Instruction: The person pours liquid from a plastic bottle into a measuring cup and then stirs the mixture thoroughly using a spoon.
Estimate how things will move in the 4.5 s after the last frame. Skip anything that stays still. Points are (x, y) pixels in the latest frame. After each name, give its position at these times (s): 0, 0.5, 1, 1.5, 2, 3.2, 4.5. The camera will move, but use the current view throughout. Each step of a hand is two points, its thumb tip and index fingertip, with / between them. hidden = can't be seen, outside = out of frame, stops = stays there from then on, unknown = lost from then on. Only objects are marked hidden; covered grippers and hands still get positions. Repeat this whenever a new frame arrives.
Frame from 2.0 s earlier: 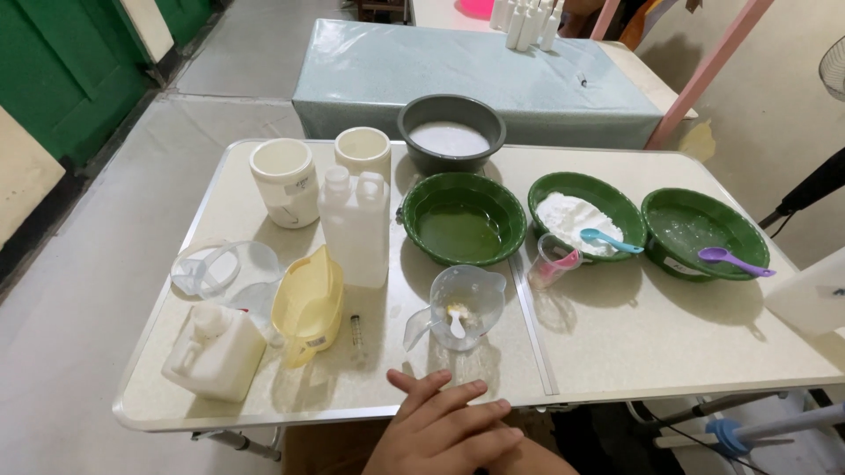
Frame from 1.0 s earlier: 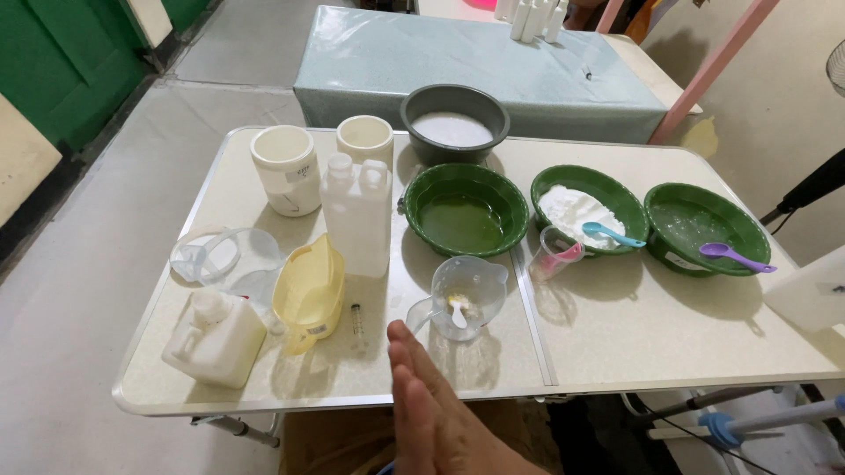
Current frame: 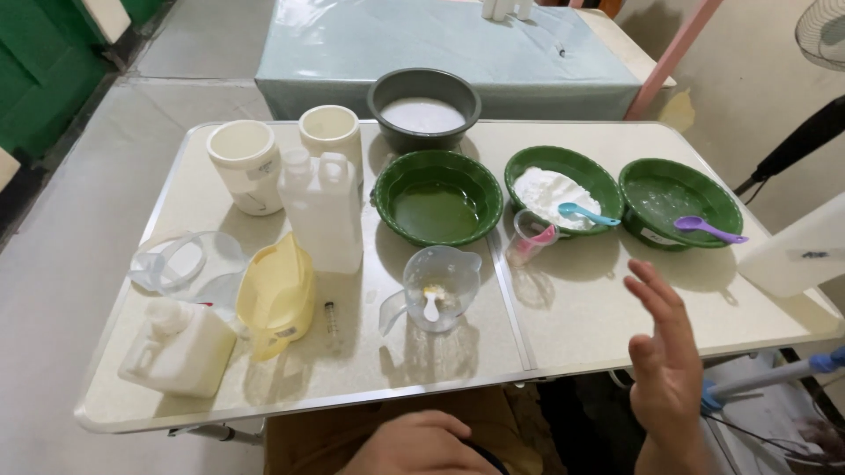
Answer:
white plastic bottle with small label: (800, 256) (800, 256) outside outside (561, 237) (472, 225) (506, 220)
clear measuring cup: (440, 286) (440, 286) (440, 286) (440, 286) (440, 286) (441, 292) (452, 314)
white spoon with yellow tip: (430, 305) (430, 305) (430, 305) (430, 305) (430, 305) (432, 320) (443, 346)
left hand: (483, 470)/outside outside outside (563, 467)/(555, 454) (416, 357)/(375, 315) (403, 335)/(396, 317) (409, 361)/(402, 339)
right hand: (640, 338)/(626, 282) (829, 273)/(832, 272) (812, 239)/outside (825, 230)/outside (607, 285)/(657, 206) (562, 258)/(533, 230) (535, 244)/(520, 254)

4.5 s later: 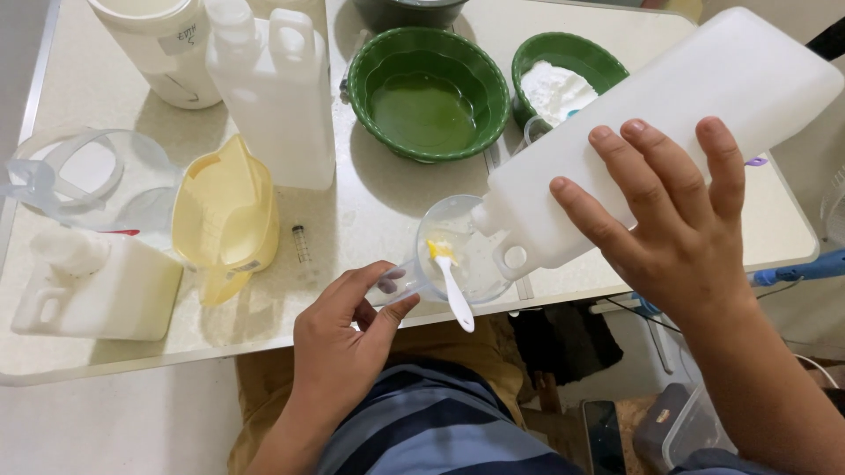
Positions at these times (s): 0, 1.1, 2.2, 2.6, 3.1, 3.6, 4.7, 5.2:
white plastic bottle with small label: (654, 142) (697, 150) outside outside outside stops
plain translucent plastic bottle: (275, 100) (275, 100) (275, 100) (275, 100) (275, 100) (275, 100) outside (688, 236)
clear measuring cup: (465, 249) (485, 252) (445, 228) (437, 223) (444, 220) stops
white spoon with yellow tip: (452, 285) (471, 288) (438, 252) stops
left hand: (410, 301)/(401, 276) (431, 305)/(423, 279) (396, 278)/(382, 255) (379, 270)/(359, 247) (400, 301)/(346, 221) (312, 113)/(160, 16) (450, 71)/outside (740, 350)/(696, 146)
right hand: (578, 167)/(562, 179) (615, 174)/(624, 182) (814, 161)/outside (822, 158)/outside (843, 173)/outside (691, 237)/(746, 217) (605, 264)/(637, 220) (599, 299)/(707, 171)

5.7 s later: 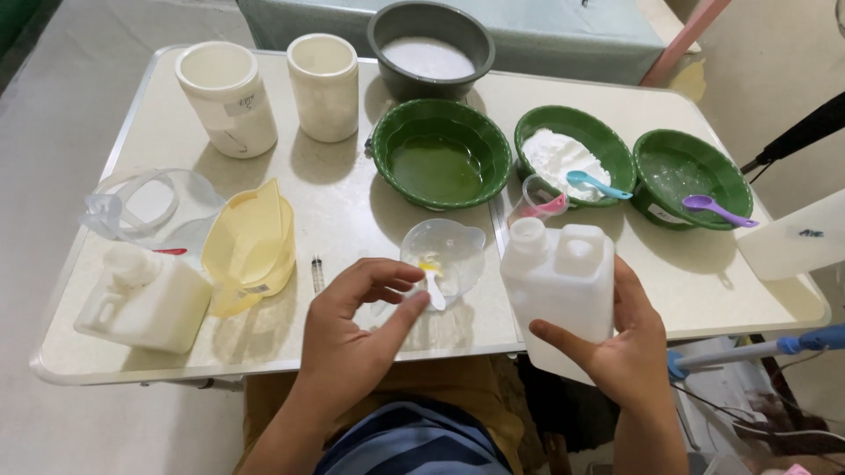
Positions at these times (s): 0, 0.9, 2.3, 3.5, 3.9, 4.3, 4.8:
plain translucent plastic bottle: (561, 298) (543, 280) stops
left hand: (424, 295)/(421, 280) (399, 310)/(383, 282) stops
right hand: (538, 327)/(592, 250) (539, 329)/(565, 239) (546, 319)/(563, 225) stops

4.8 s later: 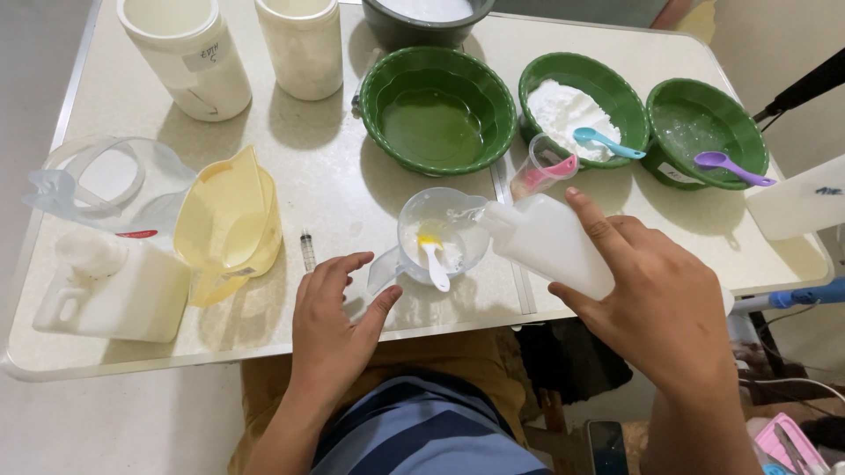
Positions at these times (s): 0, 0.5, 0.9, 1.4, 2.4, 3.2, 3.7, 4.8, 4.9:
plain translucent plastic bottle: (549, 245) (544, 242) (569, 230) (763, 200) (755, 202) stops
clear measuring cup: (442, 234) (442, 234) (436, 234) (431, 236) (445, 246) (398, 274) (401, 277) stops
white spoon with yellow tip: (434, 263) (434, 263) (430, 265) (429, 267) (454, 288) (430, 288) (436, 281) (435, 286) (433, 265)
left hand: (394, 292)/(372, 259) (411, 293)/(385, 254) (424, 285)/(392, 257) (417, 287)/(388, 302) (442, 298)/(408, 310) (399, 320)/(365, 328) (401, 324)/(376, 324) (398, 323)/(378, 312) (399, 323)/(377, 310)
right hand: (555, 292)/(572, 189) (547, 293)/(570, 192) (550, 277)/(601, 196) (725, 203)/(826, 198) (490, 344)/(490, 335) (452, 289)/(465, 301) (461, 282)/(472, 287) (457, 285)/(467, 291) (449, 273)/(458, 272)

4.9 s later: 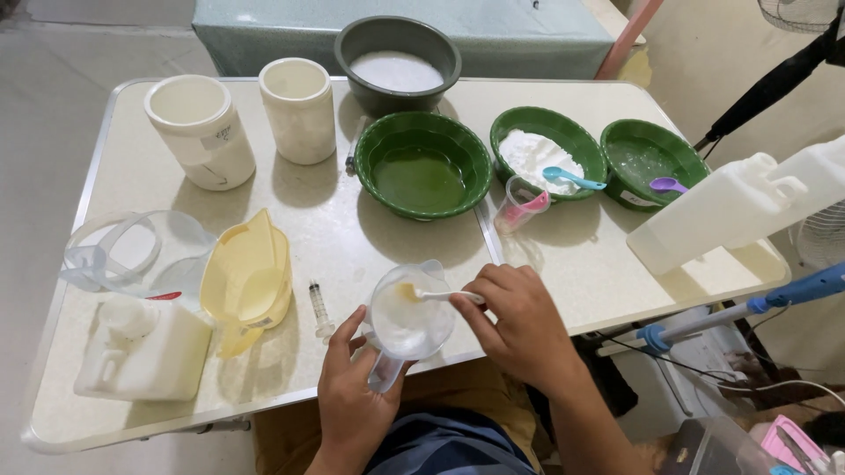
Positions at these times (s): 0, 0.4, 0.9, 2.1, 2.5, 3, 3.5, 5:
clear measuring cup: (412, 311) (419, 315) (432, 321) stops
white spoon with yellow tip: (438, 296) (449, 310) (445, 316) (468, 312) (458, 321) (453, 306) (440, 313) (457, 336)
left hand: (410, 355)/(389, 345) (415, 358)/(394, 349) (422, 365)/(405, 357) (425, 362)/(405, 360) (426, 364)/(408, 349) (428, 361)/(406, 351) (427, 360)/(407, 352) (422, 367)/(404, 356)
right hand: (453, 301)/(460, 300) (467, 317)/(473, 319) (467, 333)/(471, 328) (486, 315)/(493, 322) (473, 320)/(483, 327) (469, 314)/(479, 318) (458, 324)/(467, 327) (474, 335)/(481, 339)

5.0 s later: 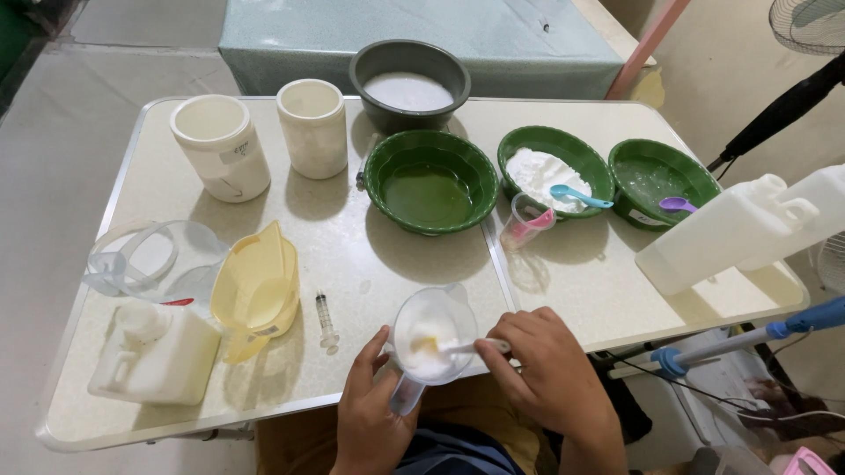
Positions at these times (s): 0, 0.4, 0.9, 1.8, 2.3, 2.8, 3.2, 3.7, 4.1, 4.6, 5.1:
white spoon with yellow tip: (459, 348) (457, 349) (470, 324) (439, 344) (458, 352) (470, 317) (462, 313) (451, 349) (460, 345) (462, 313) (439, 344)
left hand: (425, 379)/(408, 367) (425, 376)/(409, 363) (425, 377)/(407, 375) (428, 378)/(411, 364) (427, 376)/(411, 354) (429, 373)/(412, 354) (431, 371)/(415, 358) (429, 370)/(408, 376) (429, 370)/(412, 364) (429, 370)/(408, 375) (433, 368)/(416, 345)
right hand: (477, 348)/(484, 352) (474, 351)/(485, 356) (484, 331)/(493, 335) (453, 355)/(461, 356) (475, 355)/(486, 360) (484, 326)/(492, 328) (475, 323)/(486, 326) (470, 353)/(481, 357) (479, 345)/(489, 351) (472, 318)/(480, 321) (447, 351)/(459, 353)

